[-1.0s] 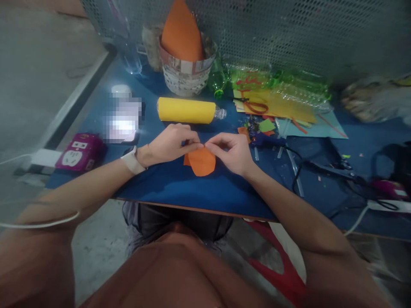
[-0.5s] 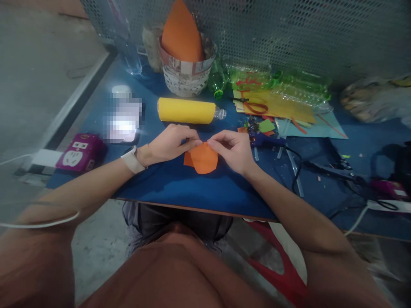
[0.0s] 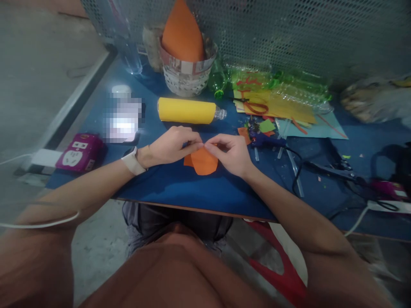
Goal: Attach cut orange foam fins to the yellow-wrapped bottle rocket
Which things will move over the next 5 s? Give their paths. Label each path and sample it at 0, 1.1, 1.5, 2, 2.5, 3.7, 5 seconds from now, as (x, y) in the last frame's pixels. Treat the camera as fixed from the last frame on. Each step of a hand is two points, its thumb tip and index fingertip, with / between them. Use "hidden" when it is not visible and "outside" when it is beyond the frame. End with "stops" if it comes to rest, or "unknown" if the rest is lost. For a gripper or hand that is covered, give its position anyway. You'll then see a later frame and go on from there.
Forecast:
left hand: (201, 144)/(199, 149) (200, 142)/(198, 147) (200, 143)/(198, 150) (195, 137)/(192, 145) (199, 143)/(196, 150) (142, 98)/(139, 96) (148, 113)/(140, 102)
right hand: (202, 144)/(202, 149) (204, 142)/(203, 146) (204, 142)/(205, 150) (209, 137)/(212, 144) (202, 144)/(206, 149) (215, 138)/(209, 135) (213, 140)/(208, 140)

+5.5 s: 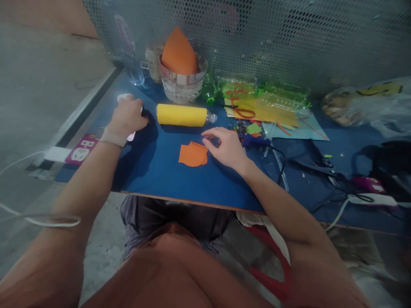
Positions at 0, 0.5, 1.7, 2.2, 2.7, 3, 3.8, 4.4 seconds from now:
yellow-wrapped plastic bottle: (184, 115) (184, 115) (188, 117) (186, 117) (186, 119) (187, 116) (191, 116) (197, 109)
blue and green hot glue gun: (249, 138) (249, 138) (249, 138) (247, 137) (246, 137) (245, 137) (227, 113) (221, 119)
right hand: (204, 139)/(199, 139) (189, 180)/(175, 155) (232, 131)/(227, 117) unknown

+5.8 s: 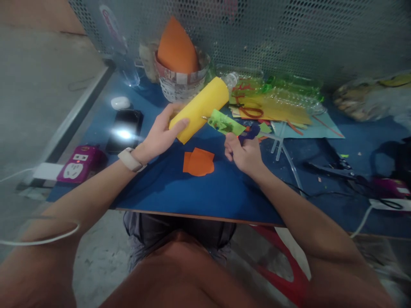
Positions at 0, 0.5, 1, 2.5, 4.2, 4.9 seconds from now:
yellow-wrapped plastic bottle: (201, 109) (199, 109) (200, 108) (194, 102) stops
blue and green hot glue gun: (232, 126) (235, 123) (237, 121) hidden (254, 148) (254, 148)
left hand: (189, 119)/(187, 111) (189, 119)/(187, 110) (190, 119)/(187, 111) (187, 119)/(178, 103) (186, 122)/(179, 100) (189, 123)/(182, 101)

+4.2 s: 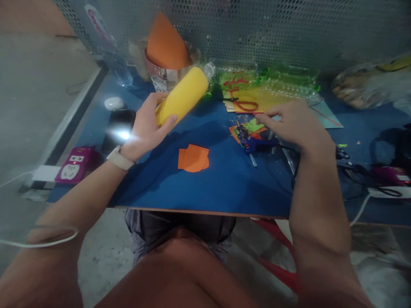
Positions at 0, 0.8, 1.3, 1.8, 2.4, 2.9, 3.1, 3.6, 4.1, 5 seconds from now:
orange foam fin: (196, 157) (196, 157) (196, 157) (196, 157) (196, 157) (196, 157) (196, 157) (195, 159) (214, 132) (221, 137)
yellow-wrapped plastic bottle: (184, 98) (184, 98) (185, 98) (187, 98) (198, 107) (189, 99) (187, 97) (188, 99) (193, 103) (194, 110)
blue and green hot glue gun: (249, 142) (249, 142) (251, 138) (253, 134) (258, 137) stops
left hand: (177, 118)/(170, 97) (180, 120)/(173, 98) (179, 120)/(173, 99) (180, 121)/(175, 99) (189, 129)/(184, 106) (183, 123)/(173, 99) (179, 120)/(170, 96) (182, 120)/(173, 98) (186, 122)/(180, 102) (192, 134)/(186, 118)
right hand: (256, 118)/(255, 126) (260, 121)/(247, 115) unknown

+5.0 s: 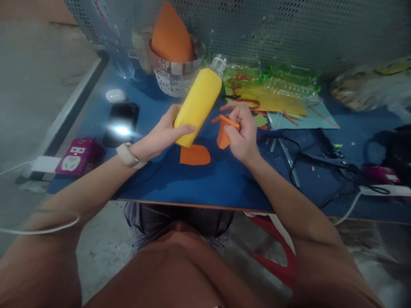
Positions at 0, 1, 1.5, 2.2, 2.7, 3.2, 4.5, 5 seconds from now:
orange foam fin: (225, 133) (219, 137) (215, 136) (216, 134) stops
yellow-wrapped plastic bottle: (199, 104) (197, 102) (204, 104) (207, 106) stops
left hand: (196, 129)/(190, 113) (196, 127)/(186, 107) (198, 138)/(190, 108) (200, 141)/(192, 111) (200, 143)/(193, 111) (201, 143)/(194, 111) (202, 144)/(195, 111) (203, 148)/(197, 109)
right hand: (216, 122)/(219, 121) (212, 132)/(218, 121) (208, 129)/(212, 130) (208, 126)/(221, 135) (209, 125)/(220, 134) stops

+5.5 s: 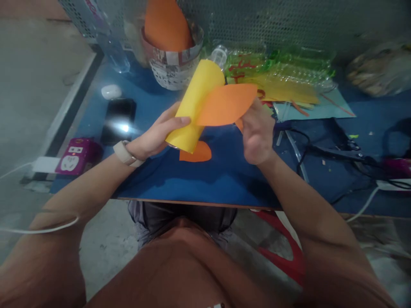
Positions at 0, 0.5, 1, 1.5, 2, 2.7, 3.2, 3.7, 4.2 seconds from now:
orange foam fin: (225, 105) (196, 88) (217, 94) (219, 96) (219, 97) (224, 98) (222, 95) (216, 111) (218, 125)
yellow-wrapped plastic bottle: (198, 104) (197, 113) (194, 107) (193, 108) (193, 106) (195, 105) (197, 110) (195, 111) (193, 112)
left hand: (193, 120)/(199, 109) (191, 120)/(202, 114) (185, 112)/(195, 114) (187, 117)/(199, 108) (187, 115)/(198, 108) (188, 115)/(197, 107) (190, 117)/(199, 115) (189, 123)/(199, 114) (189, 118)/(197, 109)

